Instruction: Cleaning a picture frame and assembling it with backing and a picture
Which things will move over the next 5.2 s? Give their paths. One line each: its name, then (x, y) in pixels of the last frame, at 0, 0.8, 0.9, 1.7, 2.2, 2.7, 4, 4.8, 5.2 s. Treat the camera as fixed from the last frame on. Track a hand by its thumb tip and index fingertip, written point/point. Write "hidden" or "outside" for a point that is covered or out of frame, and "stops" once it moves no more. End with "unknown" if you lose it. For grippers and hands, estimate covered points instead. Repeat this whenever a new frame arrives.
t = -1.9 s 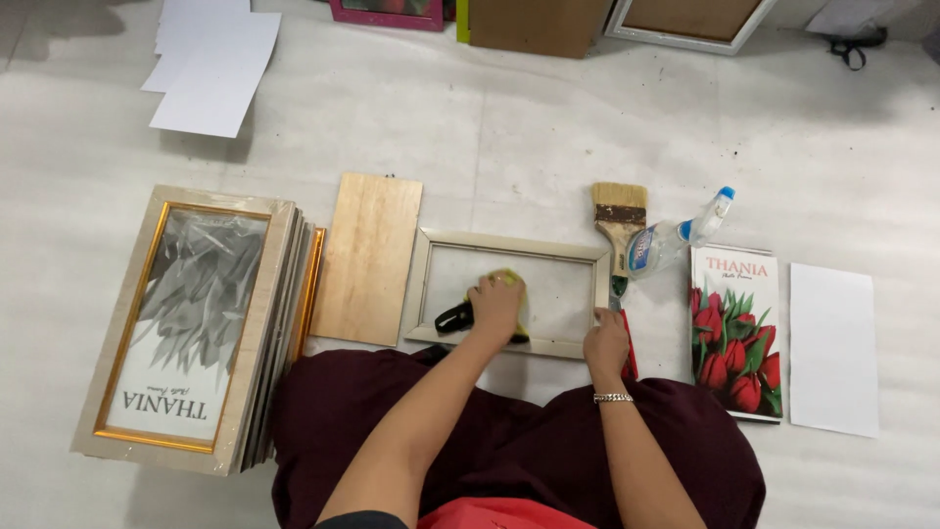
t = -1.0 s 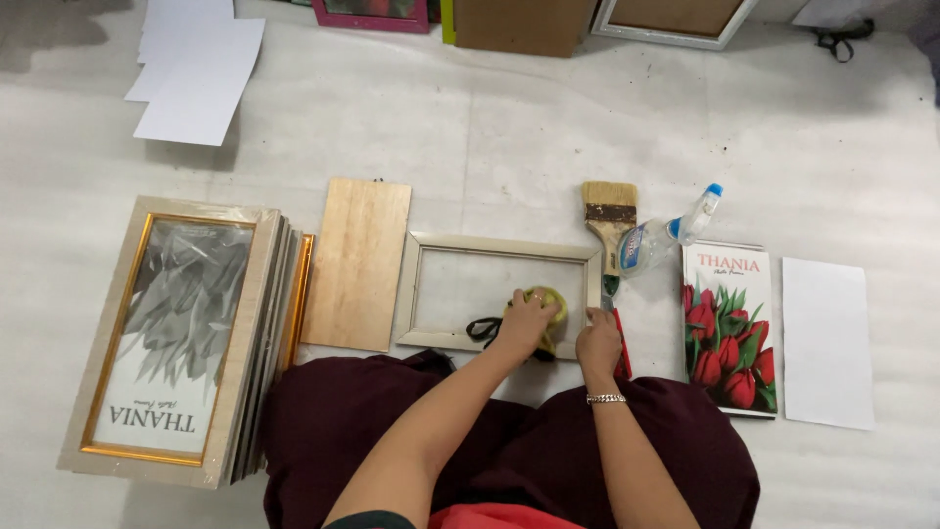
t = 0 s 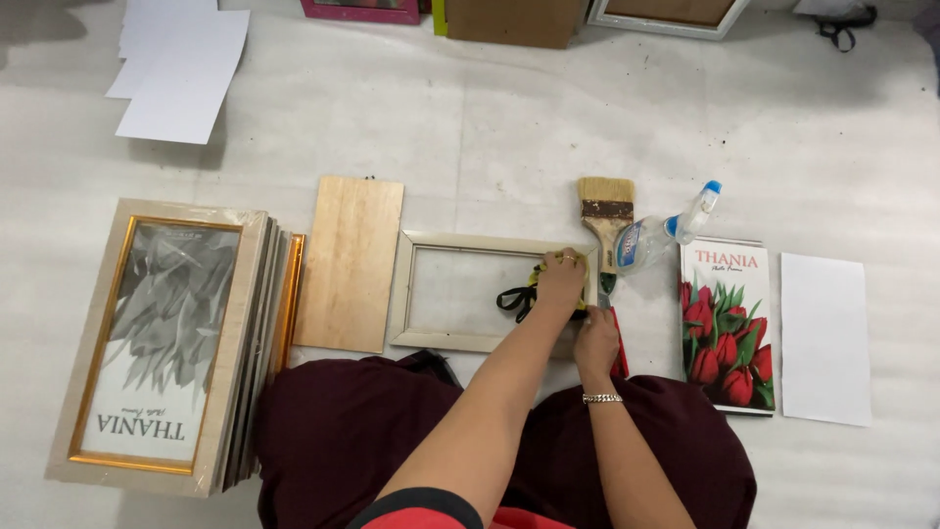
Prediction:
yellow cloth with black straps: (561, 279) (435, 280) (433, 278) (471, 295) (526, 310) (478, 310) (437, 278) (500, 280) (566, 301)
left hand: (569, 283)/(576, 262) (429, 291)/(436, 262) (431, 288)/(432, 261) (475, 306)/(480, 279) (529, 317)/(538, 301) (487, 313)/(494, 316) (439, 273)/(420, 255) (495, 275)/(485, 262) (561, 314)/(572, 285)

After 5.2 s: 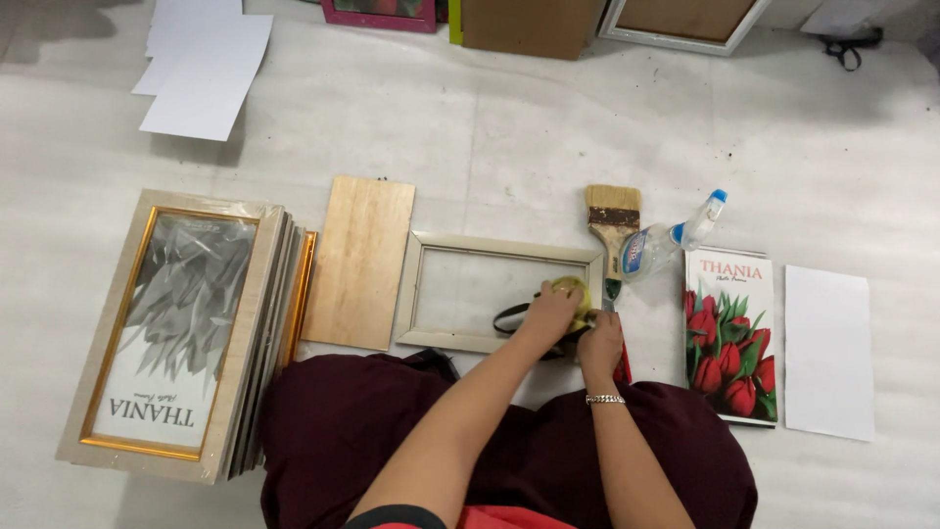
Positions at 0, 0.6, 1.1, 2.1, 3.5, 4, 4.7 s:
yellow cloth with black straps: (568, 304) (488, 301) (513, 314) (649, 310) (646, 324) stops
red tulip print with brown back: (731, 336) (731, 336) (731, 336) (731, 336) (731, 336) (728, 321) (711, 334)
left hand: (563, 315)/(575, 288) (488, 304)/(494, 291) (516, 314)/(523, 310) (492, 330)/(487, 296) (406, 310)/(396, 291) stops
right hand: (599, 330)/(591, 316) (594, 332)/(588, 316) (593, 333)/(587, 315) (636, 321)/(674, 299) (677, 328)/(713, 314) (694, 323)/(692, 325) (748, 331)/(741, 318)

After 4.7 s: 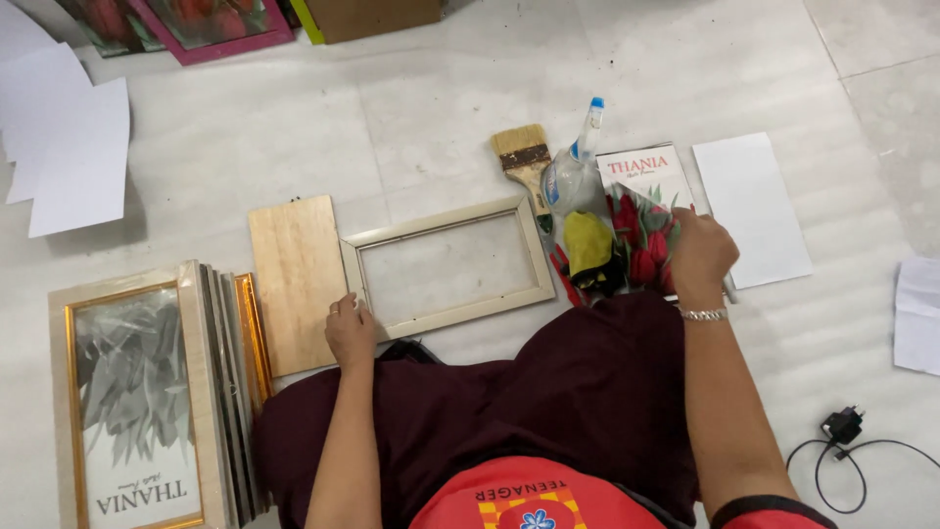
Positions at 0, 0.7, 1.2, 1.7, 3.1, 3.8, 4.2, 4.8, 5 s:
red tulip print with brown back: (646, 240) (481, 298) (453, 280) (450, 270) stops
left hand: (365, 311)/(356, 298) (413, 318)/(411, 305) (388, 317)/(370, 293) (395, 315)/(383, 288) (430, 310)/(428, 303) (418, 312)/(418, 295) (417, 309)/(418, 298) (414, 320)/(415, 315) (414, 324)/(417, 313)
right hand: (681, 224)/(673, 215) (493, 262)/(485, 250) (534, 282)/(542, 254) (525, 274)/(521, 252) (513, 298)/(507, 266) (512, 294)/(507, 266) (514, 293)/(508, 266) (517, 286)/(511, 265) (530, 279)/(530, 266)

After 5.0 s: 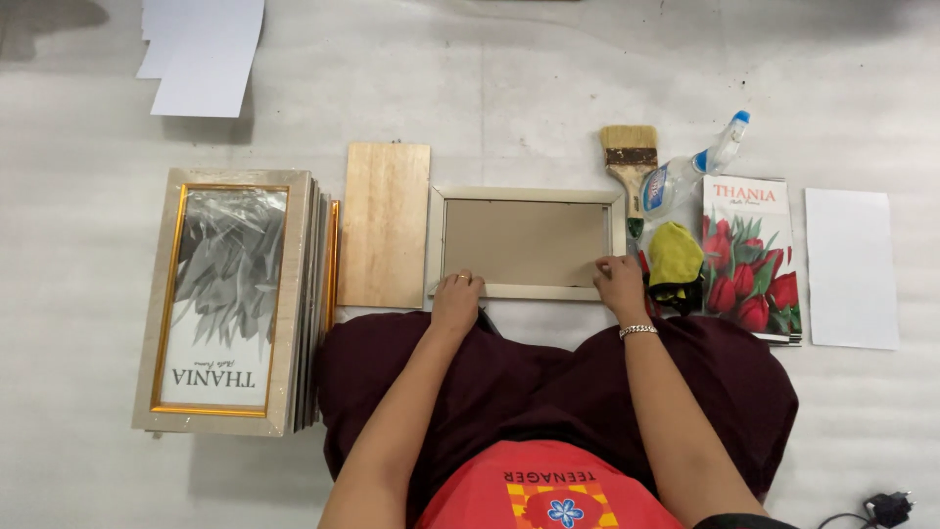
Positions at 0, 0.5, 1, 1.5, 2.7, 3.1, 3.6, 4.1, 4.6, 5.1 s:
plywood backing board: (385, 225) (385, 225) (385, 225) (385, 225) (385, 230) (383, 227) (387, 224) (487, 170) (520, 236) (525, 247)
left hand: (474, 293)/(478, 283) (554, 295)/(564, 284) (554, 301)/(559, 289) (499, 276)/(511, 231) (369, 261)/(347, 236) (375, 268)/(345, 239) (381, 259)/(346, 235) (408, 244)/(378, 236) (422, 262)/(423, 252) (450, 275)/(435, 254)
right hand: (594, 278)/(596, 265) (580, 283)/(587, 263) (577, 282)/(592, 257) (554, 270)/(560, 240) (481, 271)/(468, 254) (397, 282)/(419, 248) (414, 258)/(421, 253) (465, 242)/(473, 232) (608, 268)/(604, 274) (610, 276)/(618, 259)

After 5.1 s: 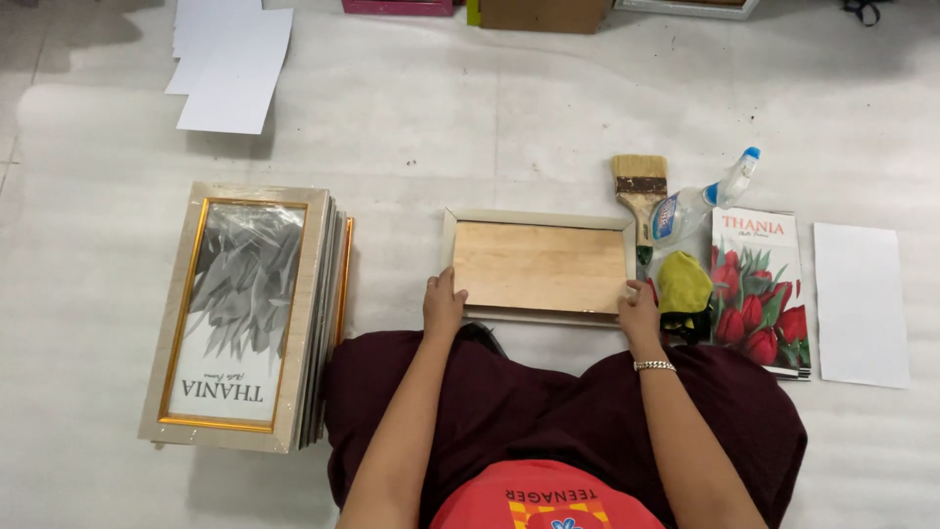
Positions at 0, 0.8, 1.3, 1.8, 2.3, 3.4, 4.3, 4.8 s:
right hand: (622, 299)/(630, 283) (591, 310)/(623, 281) (591, 313)/(625, 278) (591, 313)/(622, 279) (601, 316)/(623, 281) (607, 305)/(619, 279) (610, 308)/(615, 281) (593, 304)/(622, 276)

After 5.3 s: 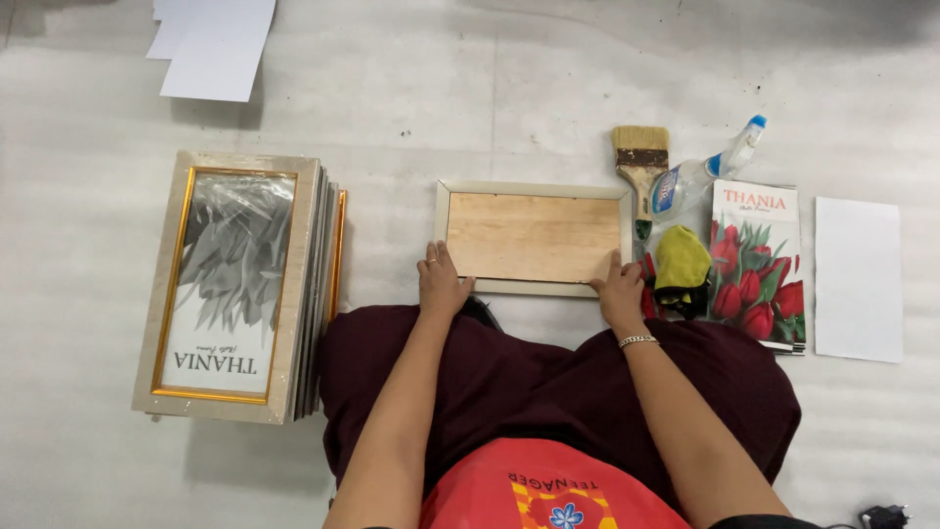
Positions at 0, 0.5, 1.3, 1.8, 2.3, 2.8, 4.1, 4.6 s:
left hand: (472, 281)/(440, 244) (489, 282)/(430, 245) (486, 287)/(433, 248) (485, 289)/(460, 235) (560, 322)/(573, 289) (568, 341)/(575, 288) (563, 312)/(573, 285) (573, 289)/(577, 276)
right hand: (587, 283)/(617, 251) (514, 282)/(516, 271) (498, 279)/(503, 269) (586, 270)/(585, 263) (587, 279)/(588, 262) (586, 282)/(582, 258) (608, 273)/(612, 261) (609, 268)/(607, 259)

